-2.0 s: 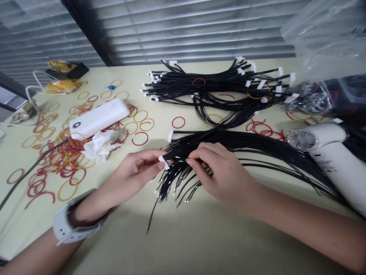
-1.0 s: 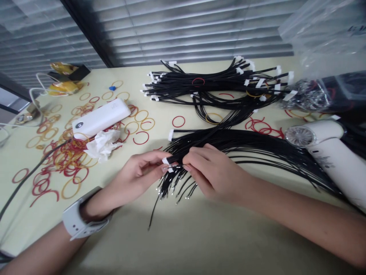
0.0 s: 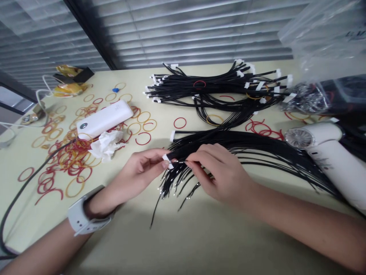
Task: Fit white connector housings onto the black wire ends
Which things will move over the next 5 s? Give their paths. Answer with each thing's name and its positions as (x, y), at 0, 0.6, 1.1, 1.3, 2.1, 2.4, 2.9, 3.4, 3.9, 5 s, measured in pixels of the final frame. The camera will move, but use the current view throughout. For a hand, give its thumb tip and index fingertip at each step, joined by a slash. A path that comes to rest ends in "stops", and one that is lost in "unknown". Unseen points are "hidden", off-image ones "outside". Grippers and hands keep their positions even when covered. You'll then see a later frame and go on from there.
white connector housing with black wires attached: (168, 161) (167, 163) (167, 163) (168, 167) (170, 172) (170, 172) (173, 175) (168, 169) (167, 168) (171, 171)
single black wire with metal terminal: (182, 162) (187, 162) (185, 165) (183, 165) (179, 172) (178, 172) (179, 173) hidden hidden (180, 171)
left hand: (172, 163)/(176, 158) (172, 165)/(177, 159) (171, 164)/(175, 160) (171, 167)/(176, 162) (173, 175)/(179, 168) (174, 174)/(180, 168) (176, 177)/(183, 169) (173, 170)/(178, 165) (174, 169)/(179, 167) (175, 174)/(179, 167)
right hand: (194, 164)/(191, 166) (197, 163)/(195, 168) (199, 167)/(194, 172) (198, 166)/(193, 171) (195, 173)/(192, 177) (193, 172)/(189, 176) (189, 174)/(185, 175) (193, 183)/(189, 181) (185, 182)/(187, 179) (192, 170)/(188, 174)

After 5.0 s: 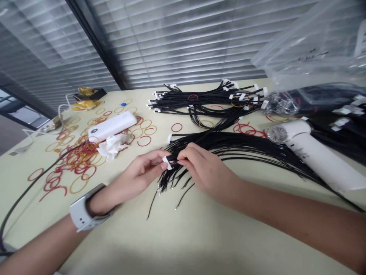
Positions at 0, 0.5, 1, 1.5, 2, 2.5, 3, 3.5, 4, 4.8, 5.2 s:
left hand: (170, 164)/(175, 160) (170, 165)/(176, 159) (170, 167)/(177, 161) (171, 167)/(176, 162) (173, 166)/(178, 163) (173, 166)/(178, 165) stops
right hand: (185, 160)/(182, 165) (184, 162)/(185, 167) (181, 166)/(183, 169) (182, 165)/(183, 169) (187, 166)/(180, 168) (194, 170)/(177, 170) (197, 171)/(184, 170) (195, 170)/(185, 169) (195, 171)/(186, 168) (191, 174)/(185, 173) (188, 174)/(184, 174)

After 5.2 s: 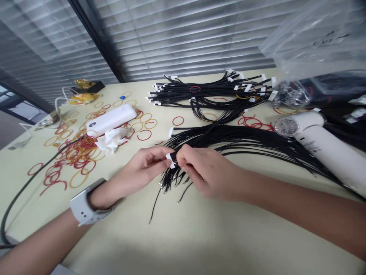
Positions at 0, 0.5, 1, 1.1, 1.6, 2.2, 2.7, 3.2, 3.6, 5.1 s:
left hand: (175, 161)/(179, 162) (174, 162)/(179, 163) (174, 164)/(180, 161) (174, 164)/(179, 160) (173, 158)/(177, 156) (173, 157)/(176, 154) (172, 161)/(175, 155) (171, 161)/(175, 156) (174, 162)/(181, 159) unknown
right hand: (190, 169)/(185, 169) (187, 167)/(186, 170) (188, 163)/(185, 161) (187, 161)/(182, 158) (188, 159)/(184, 164) (190, 154)/(188, 161) (191, 157)/(186, 164) (192, 158)/(185, 164) (188, 161)/(185, 167) (284, 144)/(245, 138)

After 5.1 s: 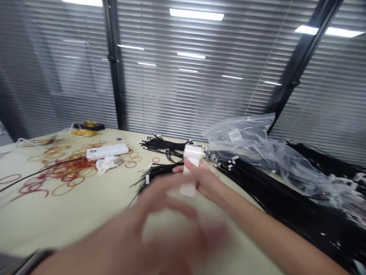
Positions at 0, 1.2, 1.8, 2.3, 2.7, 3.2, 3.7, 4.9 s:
white handheld fan with green rim: (191, 168) (148, 150) (151, 151) (151, 151) (152, 151) (152, 152) (152, 152) (120, 136)
left hand: (164, 217)/(169, 177) (150, 157)/(146, 143) (151, 160)/(153, 148) (150, 160)/(153, 146) (150, 161)/(153, 147) (151, 162)/(153, 147) (150, 162)/(152, 148) (124, 143)/(122, 137)
right hand: (185, 158)/(182, 161) (144, 146)/(147, 140) (147, 144)/(148, 142) (150, 146)/(148, 142) (151, 147)/(148, 145) (150, 149)/(148, 146) (150, 150)/(145, 144) (146, 149)/(145, 145)

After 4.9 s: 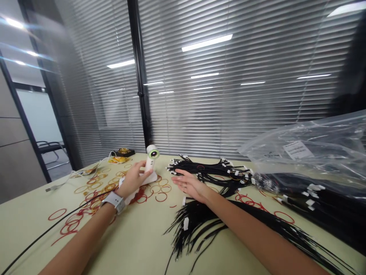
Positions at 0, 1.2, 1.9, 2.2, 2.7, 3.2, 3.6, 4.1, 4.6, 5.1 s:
white connector housing with black wires attached: (186, 224) (186, 224) (183, 212) (182, 206) (185, 206) (188, 205) (188, 210) stops
white handheld fan with green rim: (150, 162) (142, 162) (145, 162) stops
single black wire with metal terminal: hidden hidden hidden hidden (206, 202) (199, 203) (200, 209) (200, 211) (200, 213) (200, 214)
left hand: (154, 169)/(152, 163) (139, 161)/(132, 159) (187, 214)/(192, 211) (187, 210)/(193, 210) (190, 205)/(199, 204) (197, 213)/(193, 200) (194, 214)/(190, 204) (197, 215)/(189, 210) (202, 217)/(191, 212) (198, 217)/(190, 212)
right hand: (178, 177)/(176, 170) (186, 170)/(184, 166) (198, 242)/(197, 248) (205, 231)/(202, 237) (213, 206)/(208, 207) (209, 208)/(199, 205) (207, 210)/(206, 213) (207, 212)/(207, 215) (206, 213)/(207, 217) (206, 215)/(205, 219)

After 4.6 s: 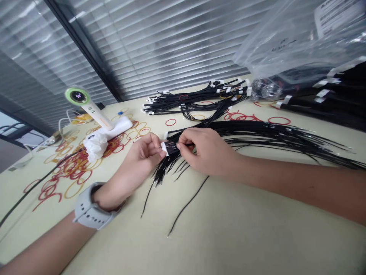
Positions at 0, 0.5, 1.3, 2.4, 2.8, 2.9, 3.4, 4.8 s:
single black wire with metal terminal: (174, 147) (173, 149) (174, 147) (169, 155) (168, 154) (171, 146) (173, 152) (171, 150)
left hand: (174, 151)/(159, 149) (171, 152)/(159, 151) (171, 154)/(162, 151) (167, 154)/(158, 148) (167, 158)/(161, 149) (168, 159)/(163, 151) (171, 158)/(164, 151) (171, 155)/(161, 149)
right hand: (181, 145)/(183, 149) (179, 148)/(180, 151) (181, 146)/(183, 149) (176, 151)/(175, 155) (180, 149)/(173, 155) (181, 145)/(175, 149) (183, 150)/(179, 146) (174, 148)/(183, 150)

